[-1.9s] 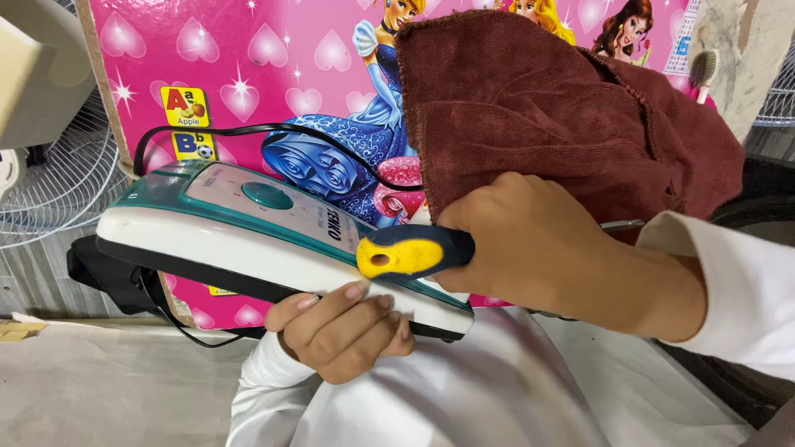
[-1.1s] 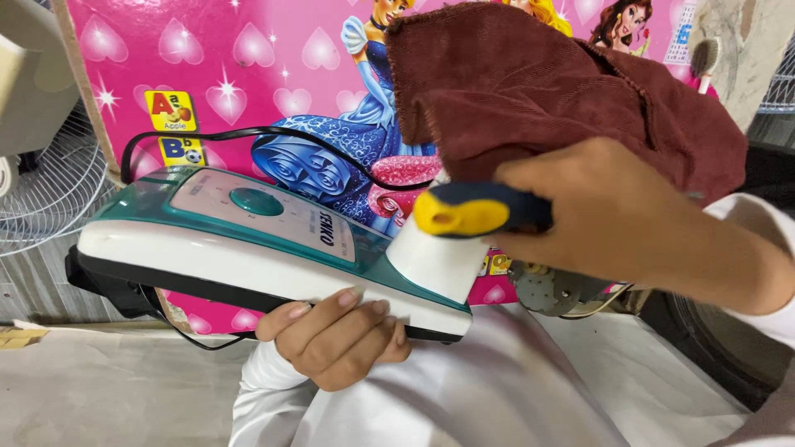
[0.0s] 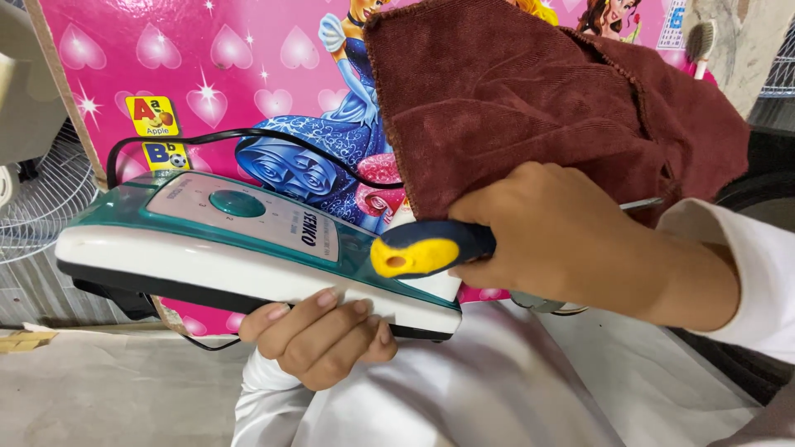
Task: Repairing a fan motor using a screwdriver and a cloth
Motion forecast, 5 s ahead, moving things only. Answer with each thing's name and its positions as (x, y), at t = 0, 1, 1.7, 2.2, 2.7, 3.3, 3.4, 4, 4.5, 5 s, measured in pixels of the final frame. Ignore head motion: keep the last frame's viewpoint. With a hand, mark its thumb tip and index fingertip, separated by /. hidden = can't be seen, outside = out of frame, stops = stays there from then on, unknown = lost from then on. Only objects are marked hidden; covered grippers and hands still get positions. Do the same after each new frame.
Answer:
blue and yellow screwdriver: (479, 241) (471, 250) (472, 252) (506, 229) (482, 264) (628, 171) (781, 235) (624, 174) (619, 172) (618, 170)
maroon cloth: (537, 102) (536, 105) (534, 105) (538, 100) (541, 117) (512, 92) stops
right hand: (466, 273)/(471, 252) (466, 278)/(481, 253) (474, 278)/(486, 258) (494, 259)/(473, 224) (473, 287)/(471, 260) (580, 207)/(554, 154) (679, 231)/(660, 206) (517, 256)/(540, 236) stops

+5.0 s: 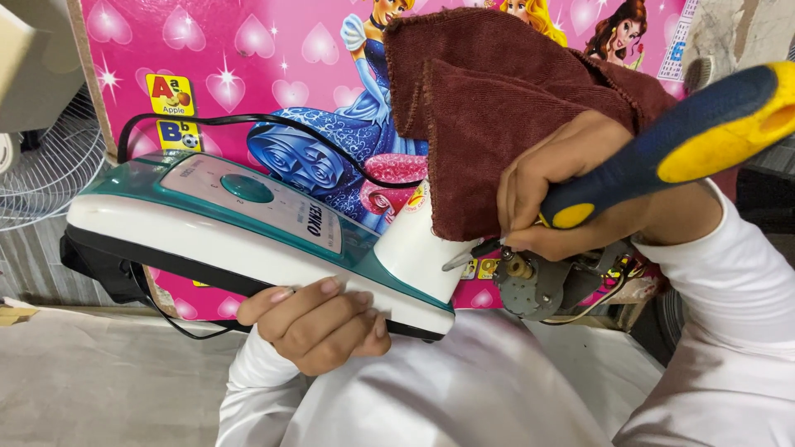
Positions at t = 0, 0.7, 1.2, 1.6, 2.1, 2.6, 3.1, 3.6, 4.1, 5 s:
white and teal fan base with motor: (263, 236) (262, 237) (259, 237) (258, 238) (256, 238) (255, 238) (258, 242) (270, 243) (307, 180) (280, 150)
blue and yellow screwdriver: (617, 179) (613, 178) (611, 181) (610, 184) (609, 186) (613, 192) (644, 186) (559, 204) (640, 271) (656, 287)
left hand: (382, 318)/(367, 320) (385, 322)/(367, 321) (383, 321)/(367, 322) (382, 326)/(366, 323) (380, 330)/(368, 325) (383, 329)/(368, 326) (394, 333)/(382, 324) (410, 375)/(406, 349) (403, 250)/(327, 211) (356, 244)/(230, 153)
right hand: (517, 251)/(542, 238) (518, 252)/(538, 243) (514, 255)/(532, 245) (515, 259)/(533, 246) (515, 259)/(531, 248) (516, 267)/(539, 256) (531, 288)/(528, 257) (469, 323)/(496, 279) (495, 314)/(506, 292) (454, 261)/(487, 271)

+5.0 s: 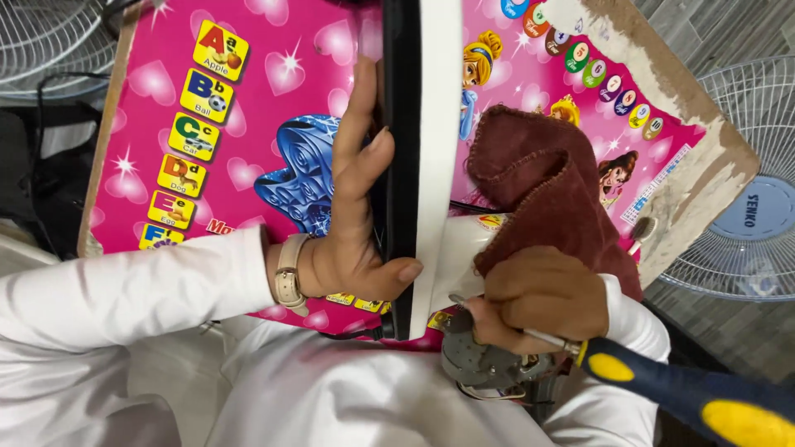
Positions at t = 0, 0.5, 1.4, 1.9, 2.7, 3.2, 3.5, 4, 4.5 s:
white and teal fan base with motor: (422, 155) (424, 162) (419, 162) (420, 166) (418, 166) stops
blue and yellow screwdriver: (640, 376) (618, 383) (619, 378) (623, 371) (620, 366) stops

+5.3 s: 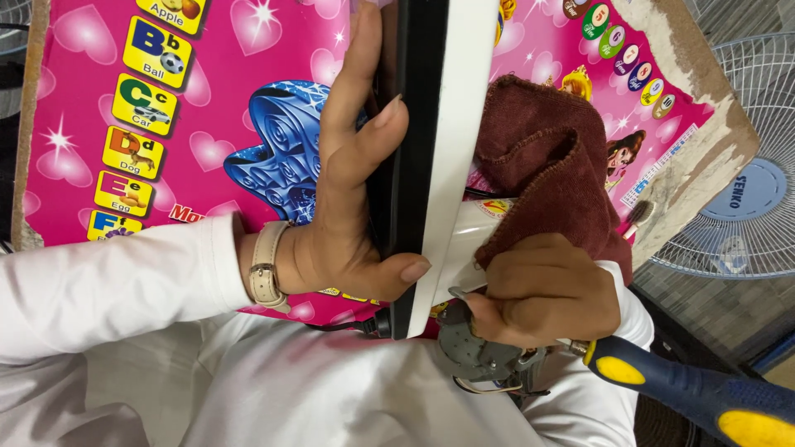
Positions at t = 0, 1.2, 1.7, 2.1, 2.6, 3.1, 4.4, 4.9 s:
right hand: (467, 293)/(524, 317) (468, 298)/(523, 319) (465, 299)/(516, 318) (468, 297)/(524, 315) (461, 301)/(506, 316) (461, 303)/(515, 320) (457, 307)/(499, 325) (457, 310)/(490, 324)

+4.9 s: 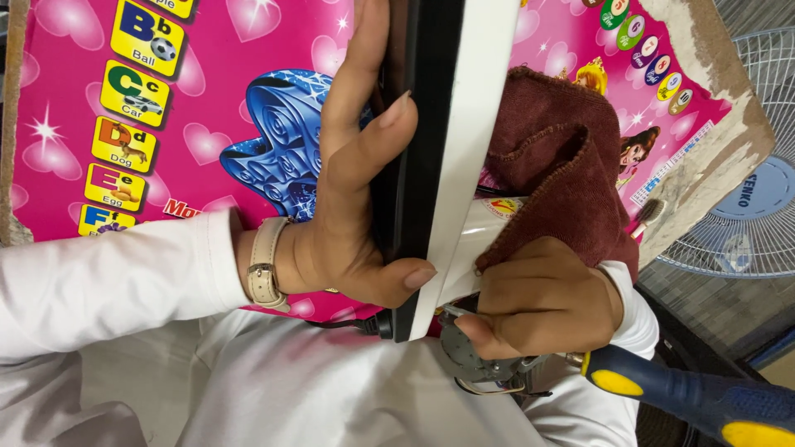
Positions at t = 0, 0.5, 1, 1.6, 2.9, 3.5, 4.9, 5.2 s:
white and teal fan base with motor: (447, 155) (447, 157) (448, 158) (448, 162) (436, 218) (421, 252) (399, 203) (394, 203)
blue and yellow screwdriver: (647, 387) (644, 386) (645, 391) (645, 386) outside hidden (604, 434) (601, 434)
left hand: (443, 264)/(421, 115) (441, 264)/(419, 117) (439, 268)/(421, 120) (439, 268)/(422, 121) (422, 283)/(405, 127) (411, 285)/(391, 126) (401, 279)/(374, 121) (400, 278)/(370, 127)
right hand: (461, 311)/(494, 326) (458, 316)/(489, 325) (457, 321)/(486, 330) (454, 325)/(499, 321) outside (762, 285)/outside (423, 330)/(479, 365) (413, 333)/(476, 367)

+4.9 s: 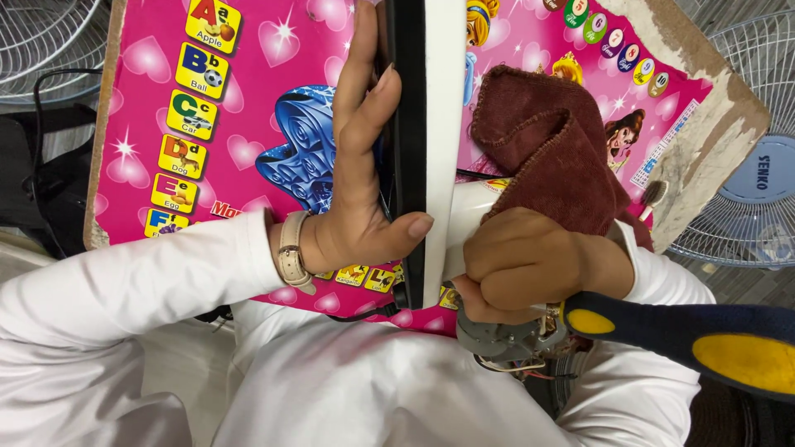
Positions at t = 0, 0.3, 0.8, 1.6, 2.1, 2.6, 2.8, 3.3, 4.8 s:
blue and yellow screwdriver: (634, 327) (630, 325) (625, 324) (627, 326) (632, 323) (630, 326) (630, 326) (660, 297) (773, 343)
maroon cloth: (555, 159) (555, 159) (555, 159) (555, 159) (555, 159) (555, 159) (555, 159) (555, 159) (583, 205)
right hand: (460, 274)/(513, 292) (451, 277)/(510, 293) (452, 271)/(503, 291) (452, 272)/(508, 293) (455, 271)/(513, 290) (452, 275)/(509, 294) (451, 274)/(508, 293) (471, 298)/(524, 305) (719, 270)/(676, 267)

